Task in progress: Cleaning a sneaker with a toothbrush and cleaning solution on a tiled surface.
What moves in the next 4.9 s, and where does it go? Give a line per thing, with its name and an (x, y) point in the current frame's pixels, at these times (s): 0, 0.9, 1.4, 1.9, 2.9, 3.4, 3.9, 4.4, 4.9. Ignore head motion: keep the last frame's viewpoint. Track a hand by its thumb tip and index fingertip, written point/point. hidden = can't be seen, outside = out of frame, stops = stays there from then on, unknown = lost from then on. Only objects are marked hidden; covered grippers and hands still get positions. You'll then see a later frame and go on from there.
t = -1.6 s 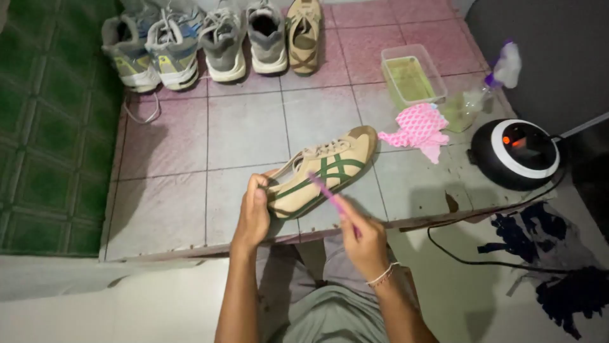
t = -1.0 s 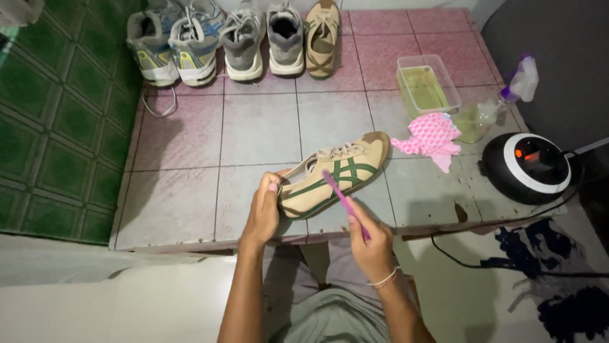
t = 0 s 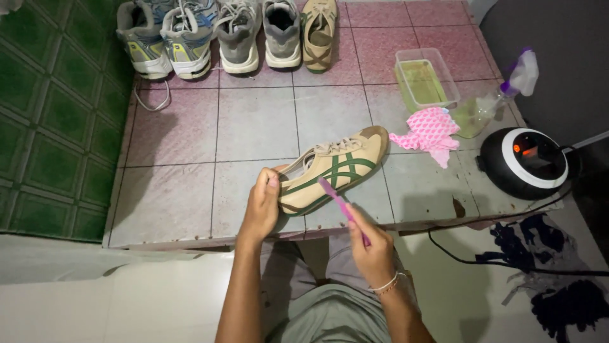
beige sneaker with green stripes: (331, 171) (331, 172) (329, 171) (325, 171) (326, 181) (326, 181) (326, 181) (325, 183) (316, 174)
pink toothbrush: (344, 209) (320, 217) (331, 218) (341, 214) (441, 108) (432, 101) (439, 110) (399, 179) (394, 178)
right hand: (351, 224)/(351, 206) (339, 234)/(327, 221) (347, 234)/(337, 220) (353, 229)/(346, 215) (438, 121)/(440, 105) (430, 117)/(431, 100) (434, 133)/(444, 113) (404, 193)/(403, 175) (398, 196)/(394, 180)

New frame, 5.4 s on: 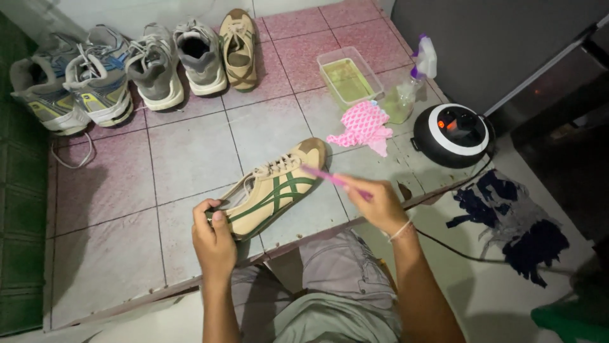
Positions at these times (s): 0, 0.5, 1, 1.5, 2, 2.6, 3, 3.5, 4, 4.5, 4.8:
pink toothbrush: (336, 181) (343, 177) (348, 183) (323, 201) (327, 199) (320, 199) (327, 191) (304, 212) (298, 212) (288, 226) (289, 222)
right hand: (351, 191)/(340, 178) (359, 183)/(347, 171) (362, 189)/(350, 177) (336, 211)/(328, 197) (338, 212)/(330, 196) (333, 211)/(323, 197) (338, 207)/(328, 192) (315, 225)/(305, 210) (311, 224)/(299, 209) (307, 231)/(295, 218) (304, 233)/(294, 219)

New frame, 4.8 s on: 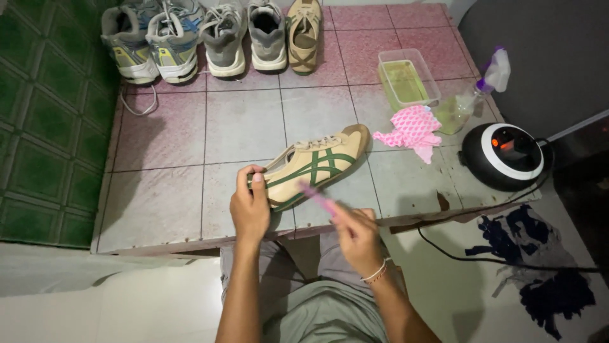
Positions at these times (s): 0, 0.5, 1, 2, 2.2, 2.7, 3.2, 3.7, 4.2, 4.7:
pink toothbrush: (326, 205) (327, 209) (312, 211) (301, 214) (313, 210) (399, 162) (419, 99) (413, 106) (346, 204) (336, 195)
left hand: (256, 175)/(261, 171) (255, 176)/(261, 171) (249, 184)/(264, 173) (250, 179)/(264, 177) (250, 180)/(264, 177) (255, 187)/(264, 187) (256, 191)/(265, 190) (259, 191)/(268, 189) stops
right hand: (337, 218)/(332, 202) (341, 220)/(335, 203) (329, 218)/(321, 201) (316, 225)/(305, 210) (328, 218)/(318, 204) (404, 177)/(404, 158) (426, 118)/(419, 96) (420, 124)/(412, 105) (352, 223)/(349, 203) (341, 216)/(337, 195)

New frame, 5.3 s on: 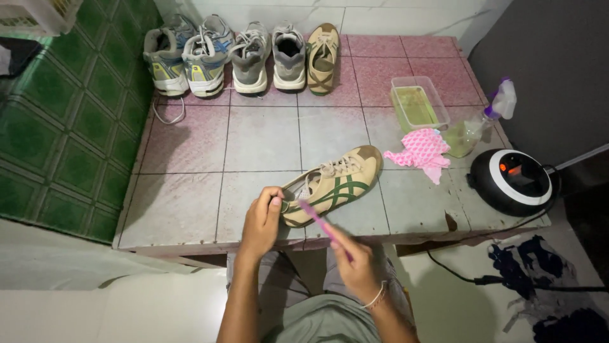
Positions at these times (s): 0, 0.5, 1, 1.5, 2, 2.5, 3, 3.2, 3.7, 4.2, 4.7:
pink toothbrush: (324, 227) (350, 211) (360, 207) (391, 196) (390, 197) (394, 208) (390, 207) (389, 206) (421, 176) (432, 126) (426, 130)
right hand: (333, 244)/(330, 224) (352, 230)/(351, 209) (366, 225)/(362, 205) (396, 212)/(393, 193) (399, 211)/(391, 193) (403, 222)/(395, 203) (398, 223)/(391, 202) (397, 223)/(392, 200) (422, 194)/(422, 174) (434, 143)/(427, 122) (432, 142)/(425, 123)

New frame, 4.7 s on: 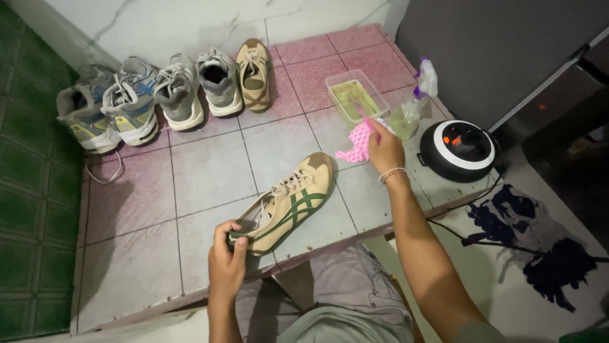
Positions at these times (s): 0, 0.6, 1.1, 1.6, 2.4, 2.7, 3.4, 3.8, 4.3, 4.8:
pink toothbrush: (368, 123) (369, 117) (368, 126) (346, 202) (351, 192) (339, 196) (300, 222) (297, 216) (295, 222) (296, 224)
left hand: (241, 236)/(240, 228) (242, 234)/(240, 230) (239, 233)/(238, 228) (239, 231)/(239, 227) (235, 230)/(237, 225) (224, 225)/(230, 219) (226, 227)/(234, 223) (227, 229)/(234, 224) (222, 238)/(233, 222) (226, 245)/(235, 223)
right hand: (376, 133)/(366, 116) (377, 129)/(366, 114) (373, 146)/(368, 131) (358, 210)/(349, 191) (358, 206)/(350, 188) (346, 212)/(337, 195) (314, 232)/(303, 218) (308, 232)/(295, 218) stops

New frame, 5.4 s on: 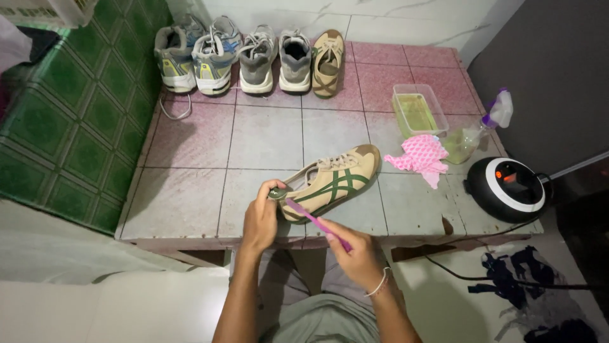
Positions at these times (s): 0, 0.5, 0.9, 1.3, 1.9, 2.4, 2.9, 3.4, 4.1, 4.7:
pink toothbrush: (318, 224) (360, 201) (439, 131) (436, 129) (398, 174) (398, 187) (399, 185) (395, 193) (372, 200) (349, 211)
left hand: (270, 203)/(284, 192) (270, 199)/(282, 191) (271, 194)/(280, 192) (271, 198)/(279, 194) (279, 199)/(281, 193) (290, 204)/(284, 198) (291, 205)/(284, 198) (282, 198)/(279, 194) stops
right hand: (330, 236)/(325, 218) (369, 214)/(365, 197) (441, 145)/(439, 127) (437, 145)/(433, 127) (407, 187)/(403, 171) (406, 201)/(397, 185) (407, 200)/(399, 183) (398, 210)/(393, 197) (377, 215)/(371, 201) (358, 219)/(351, 204)

